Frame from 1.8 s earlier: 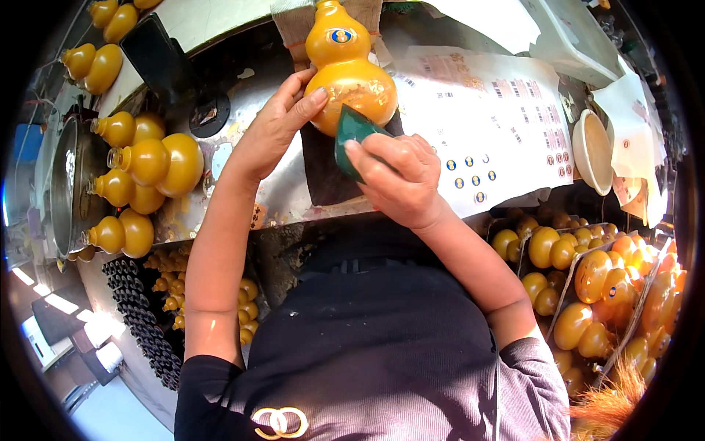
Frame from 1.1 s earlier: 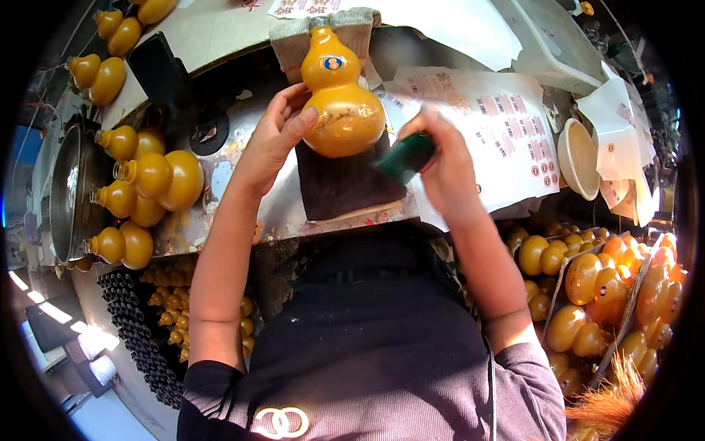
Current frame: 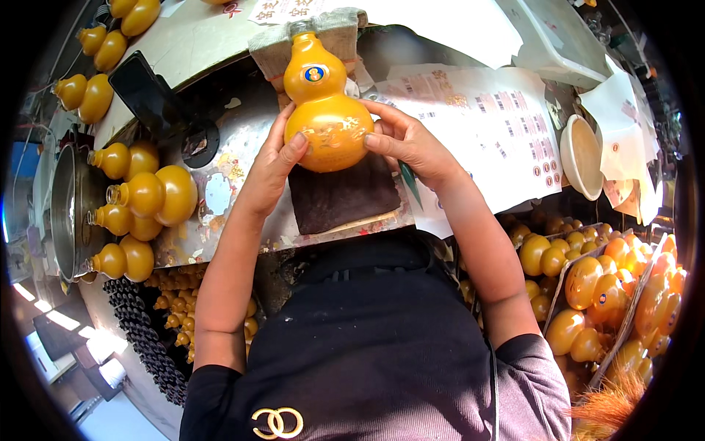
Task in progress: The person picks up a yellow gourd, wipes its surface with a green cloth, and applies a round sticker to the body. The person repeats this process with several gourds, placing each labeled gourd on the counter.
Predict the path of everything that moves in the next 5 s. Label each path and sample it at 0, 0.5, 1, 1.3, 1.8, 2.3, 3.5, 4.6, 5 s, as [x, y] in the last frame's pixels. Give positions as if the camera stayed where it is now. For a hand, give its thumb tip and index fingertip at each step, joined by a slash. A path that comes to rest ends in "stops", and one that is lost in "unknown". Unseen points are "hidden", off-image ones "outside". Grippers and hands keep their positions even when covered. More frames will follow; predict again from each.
green plastic scraper: [410, 181] [413, 179] [400, 179] [400, 183] [404, 190] [407, 187] [400, 138] [372, 132] [404, 126]
left hand: [303, 131]/[300, 102] [294, 126]/[297, 101] [287, 119]/[300, 101] [292, 117]/[308, 104] [278, 122]/[298, 101] [283, 124]/[299, 102] [282, 115]/[296, 102] [285, 109]/[312, 100] [286, 96]/[317, 97]
right hand: [362, 138]/[356, 109] [367, 127]/[354, 113] [362, 108]/[348, 115] [358, 109]/[345, 114] [372, 117]/[357, 111] [361, 128]/[355, 111] [403, 99]/[387, 108] [378, 127]/[400, 106] [399, 129]/[425, 111]

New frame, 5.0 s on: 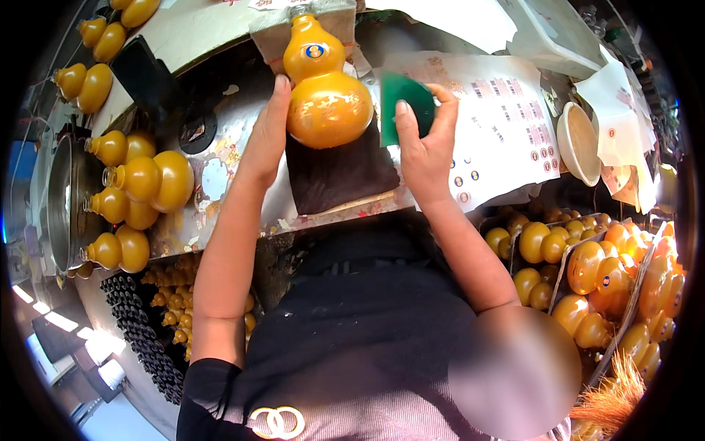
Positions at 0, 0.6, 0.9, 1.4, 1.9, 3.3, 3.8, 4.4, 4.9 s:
yellow gourd-shaped bottle: [324, 88] [328, 86] [326, 81] [327, 92] [326, 103] [321, 90] [308, 93] [317, 90] [312, 92]
green plastic scraper: [403, 106] [319, 160] [290, 154] [316, 60] [278, 91] [399, 90] [340, 181] [416, 177] hidden
left hand: [286, 76]/[316, 80] [305, 72]/[327, 79] [298, 71]/[329, 76] [324, 129]/[301, 88] [347, 144]/[297, 87] [330, 151]/[291, 89] [326, 146]/[290, 91] [321, 142]/[283, 86] [324, 141]/[280, 85]
right hand: [398, 108]/[423, 91] [331, 173]/[312, 153] [314, 171]/[286, 155] [316, 66]/[311, 39] [313, 96]/[275, 87] [388, 102]/[407, 86] [370, 190]/[365, 182] [429, 142]/[417, 153] [501, 166]/[503, 152]

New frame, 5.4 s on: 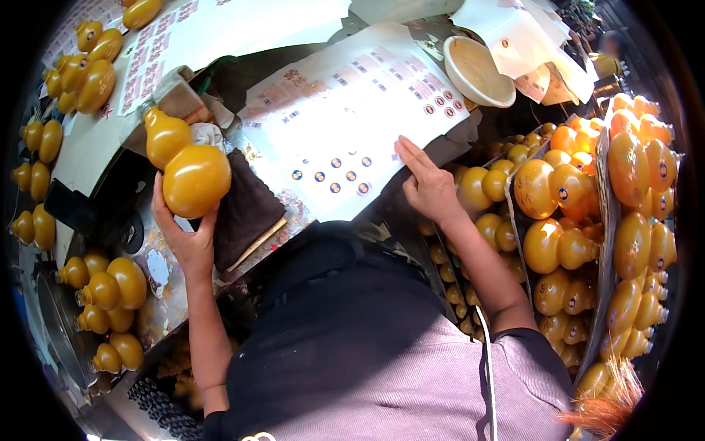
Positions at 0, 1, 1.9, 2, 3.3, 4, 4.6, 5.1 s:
green plastic scraper: hidden [298, 193] [283, 208] [283, 208] [282, 201] [281, 186] [288, 198] [271, 162]
clear barcode decal: hidden [236, 159] [206, 181] stops
left hand: [213, 201]/[159, 176] [223, 203]/[164, 170] [190, 193]/[172, 164] [190, 194]/[173, 164] [191, 195]/[174, 163] [180, 181]/[180, 161] [194, 199]/[175, 163] [202, 204]/[174, 164]
right hand: [412, 177]/[402, 145] [245, 150]/[250, 156] [211, 188]/[229, 148] [211, 188]/[229, 148] [211, 185]/[225, 148] [194, 169]/[226, 158] [214, 187]/[224, 142] [248, 134]/[240, 134]

